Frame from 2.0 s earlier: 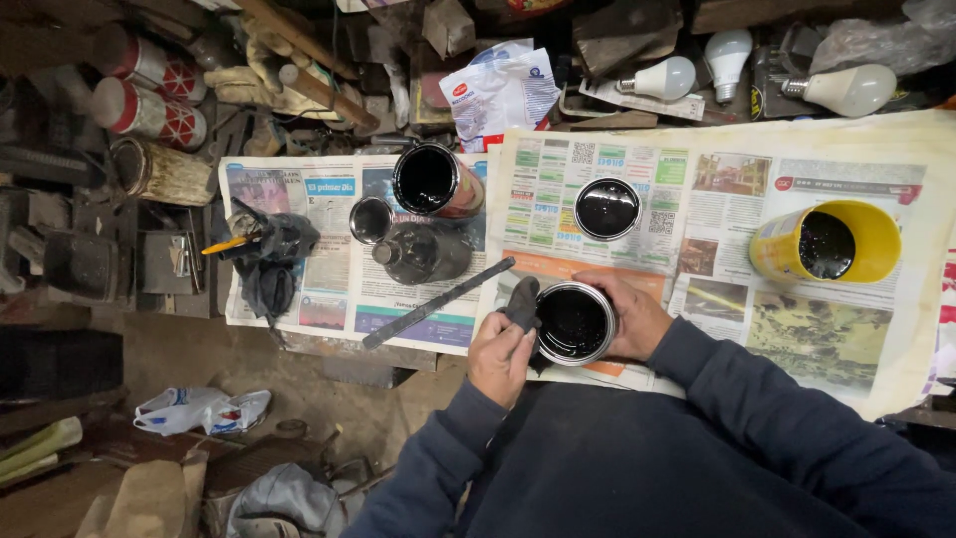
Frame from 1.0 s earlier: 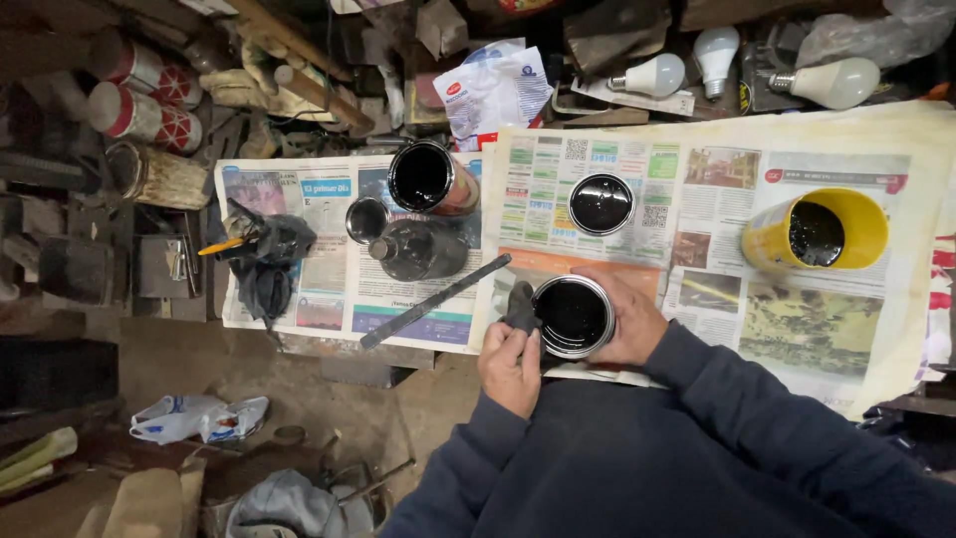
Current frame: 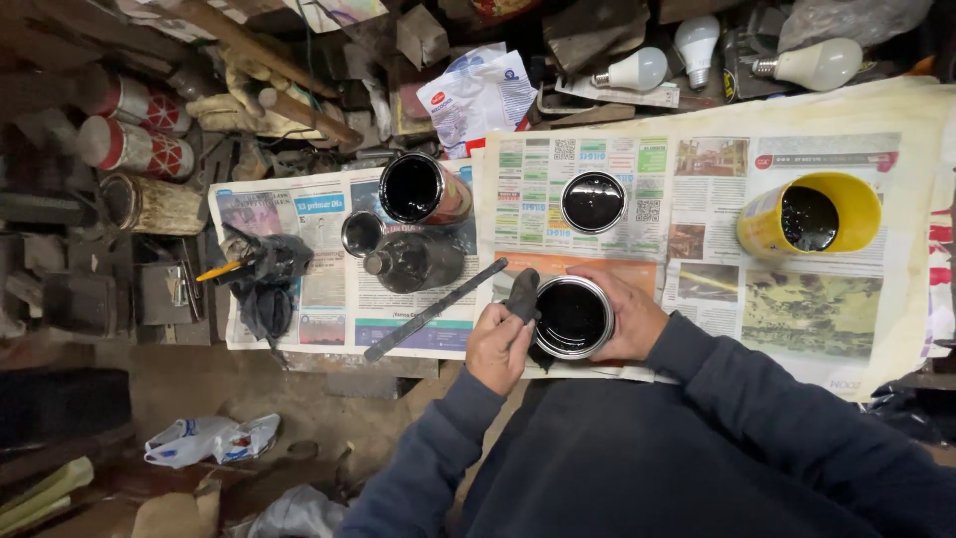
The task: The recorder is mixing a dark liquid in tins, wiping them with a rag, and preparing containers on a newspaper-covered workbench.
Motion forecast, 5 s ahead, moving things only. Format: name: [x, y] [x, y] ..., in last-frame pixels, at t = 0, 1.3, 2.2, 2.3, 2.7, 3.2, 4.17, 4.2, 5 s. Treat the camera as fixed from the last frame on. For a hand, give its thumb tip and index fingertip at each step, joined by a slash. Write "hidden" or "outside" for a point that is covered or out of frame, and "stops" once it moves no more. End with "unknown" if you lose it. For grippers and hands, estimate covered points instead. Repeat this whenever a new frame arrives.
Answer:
left hand: [528, 328]/[524, 330] [534, 335]/[527, 341] [533, 337]/[527, 348] [534, 338]/[528, 350] [535, 334]/[528, 342] [533, 328]/[532, 326] stops

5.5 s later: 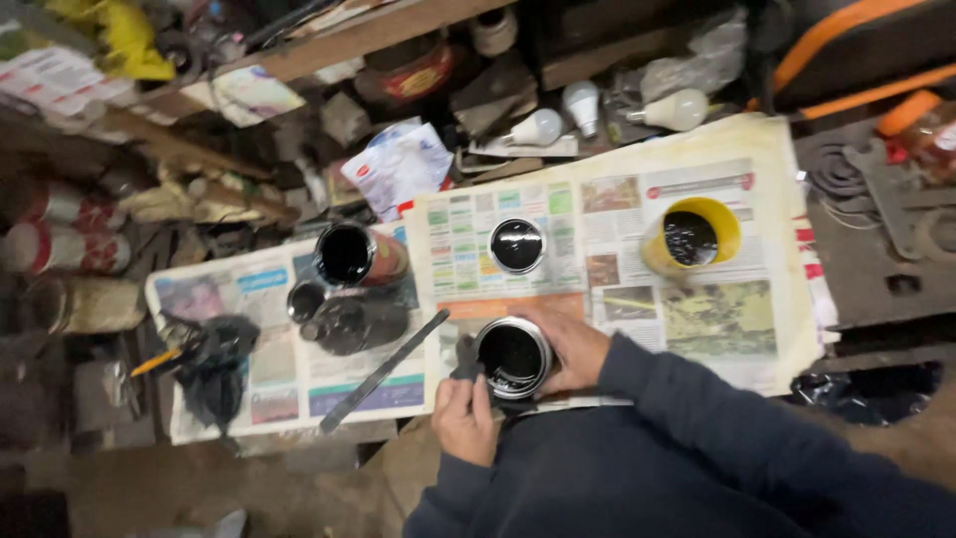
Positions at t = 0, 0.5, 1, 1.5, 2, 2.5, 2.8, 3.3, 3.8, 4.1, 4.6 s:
open metal tin of black paint: [512, 357] [516, 356] [523, 358] [521, 360] [528, 353] [529, 359] [536, 353] [541, 365] [556, 344] [558, 354] [558, 354]
dark grey rag: [468, 360] [472, 337] [474, 354] [475, 362] [487, 328] [480, 355] [490, 331] [503, 323] [474, 348] [450, 410] [462, 478]
left hand: [480, 379]/[478, 392] [477, 363]/[475, 362] [489, 375]/[484, 383] [488, 378]/[482, 390] [488, 351]/[486, 350] [493, 376]/[485, 387] [496, 355]/[491, 354] [505, 353]/[505, 343] [448, 346]/[454, 335] [423, 408]/[432, 383] [438, 472]/[443, 459]
right hand: [538, 396]/[511, 311] [534, 391]/[514, 314] [542, 390]/[516, 313] [557, 377]/[517, 304] [547, 387]/[519, 308] [548, 387]/[524, 313] [565, 385]/[524, 302] [575, 389]/[520, 320] [594, 367]/[537, 300] [622, 322]/[610, 285] [500, 474]/[477, 456]

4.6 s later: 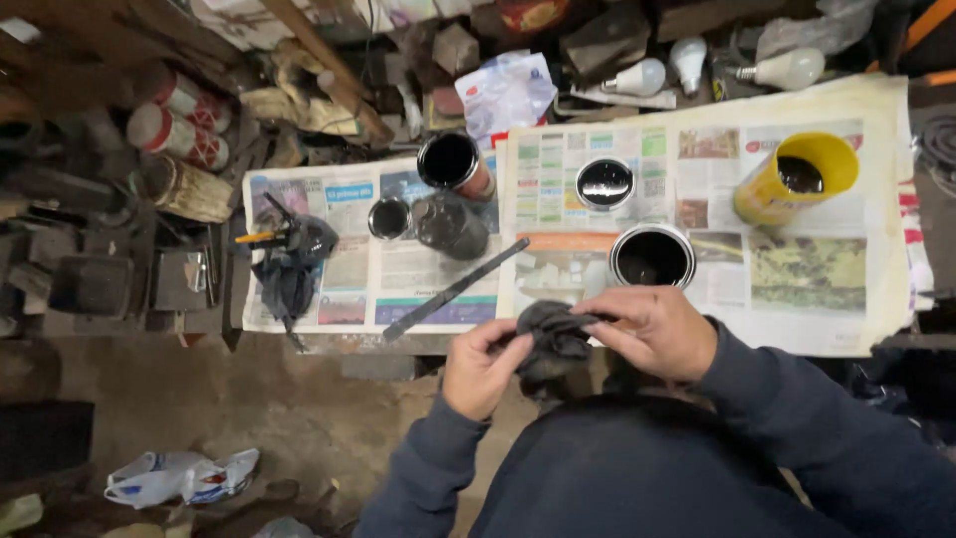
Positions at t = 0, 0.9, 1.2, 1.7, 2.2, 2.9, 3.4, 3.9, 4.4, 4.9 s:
dark grey rag: [553, 344] [503, 370] [488, 366] [492, 364] [496, 378] [515, 361] [506, 347] [562, 307] [612, 292] [620, 293]
left hand: [525, 341]/[529, 333] [494, 364]/[502, 350] [494, 384]/[500, 356] [472, 359]/[481, 351] [500, 379]/[502, 352] [500, 371]/[495, 356] [517, 342]/[519, 322] [557, 283]/[553, 274] [609, 268]/[603, 266] [614, 266]/[600, 268]
right hand: [597, 337]/[577, 318] [525, 377]/[526, 341] [511, 390]/[518, 369] [525, 369]/[529, 359] [519, 382]/[506, 367] [543, 366]/[541, 352] [535, 363]/[531, 339] [656, 316]/[673, 288] [666, 303]/[668, 221] [658, 305]/[660, 226]

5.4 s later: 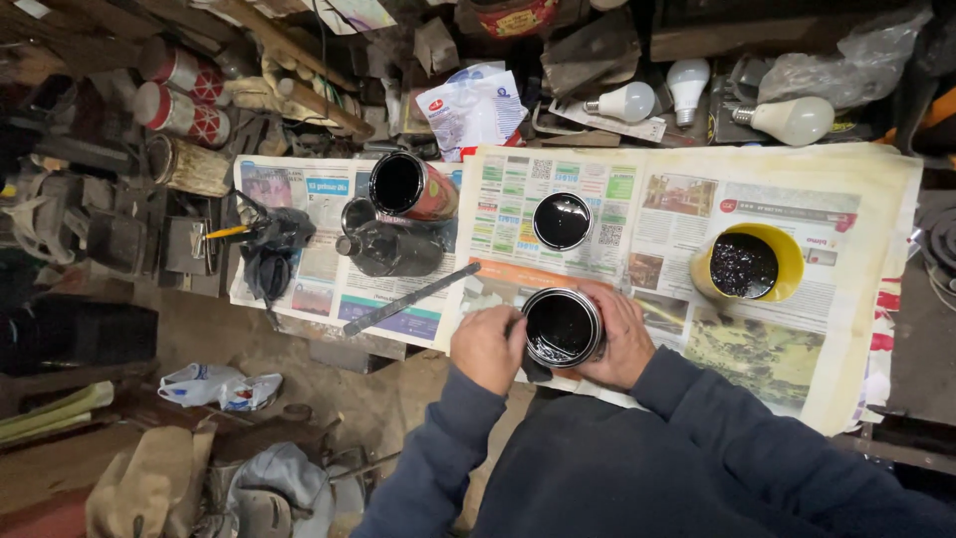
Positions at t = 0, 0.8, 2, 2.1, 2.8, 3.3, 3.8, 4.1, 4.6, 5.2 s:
dark grey rag: [530, 359] [527, 349] [527, 359] [525, 358] [522, 349] [524, 358] [519, 354] [518, 337] [522, 341] [523, 327]
left hand: [522, 322]/[518, 321] [529, 324]/[520, 330] [529, 331]/[519, 335] [536, 321]/[520, 320] [539, 312]/[521, 312] [536, 320]/[519, 321] [536, 317]/[519, 316] [528, 329]/[514, 334] [525, 330]/[518, 339] [537, 313]/[517, 314]
right hand: [566, 365]/[582, 286] [566, 371]/[583, 287] [566, 376]/[587, 298] [564, 374]/[586, 297] [574, 378]/[582, 298] [574, 381]/[573, 303] [569, 377]/[572, 303] [569, 375]/[573, 301] [567, 378]/[572, 290] [569, 370]/[581, 292]

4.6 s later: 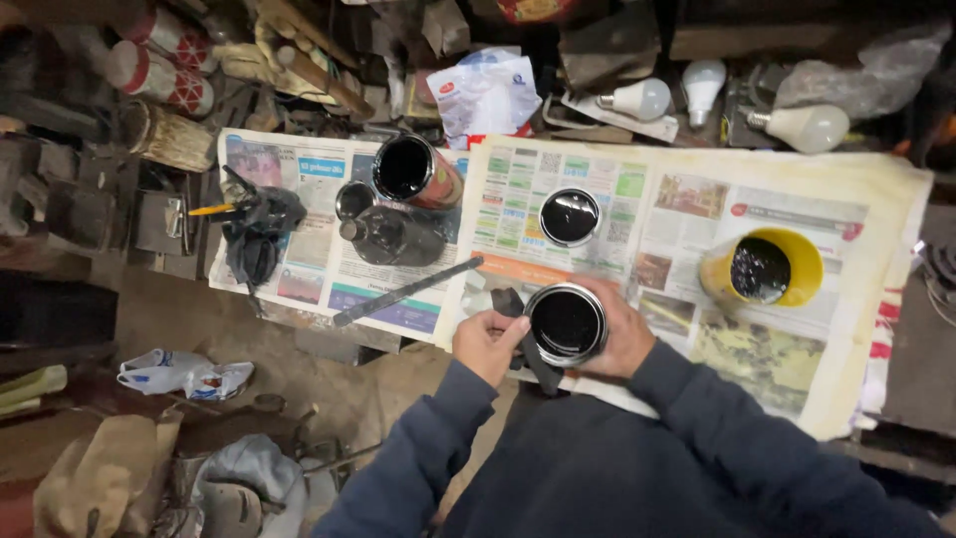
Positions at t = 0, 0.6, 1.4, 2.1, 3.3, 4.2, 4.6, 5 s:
dark grey rag: [521, 332] [524, 318] [520, 312] [522, 323] [530, 328] [534, 352] [520, 331] [522, 332]
left hand: [525, 321]/[517, 330] [539, 305]/[518, 305] [525, 316]/[521, 320] [541, 299]/[523, 298] [538, 310]/[521, 312] [523, 322]/[519, 335] [555, 289]/[534, 287] [550, 294]/[524, 290]

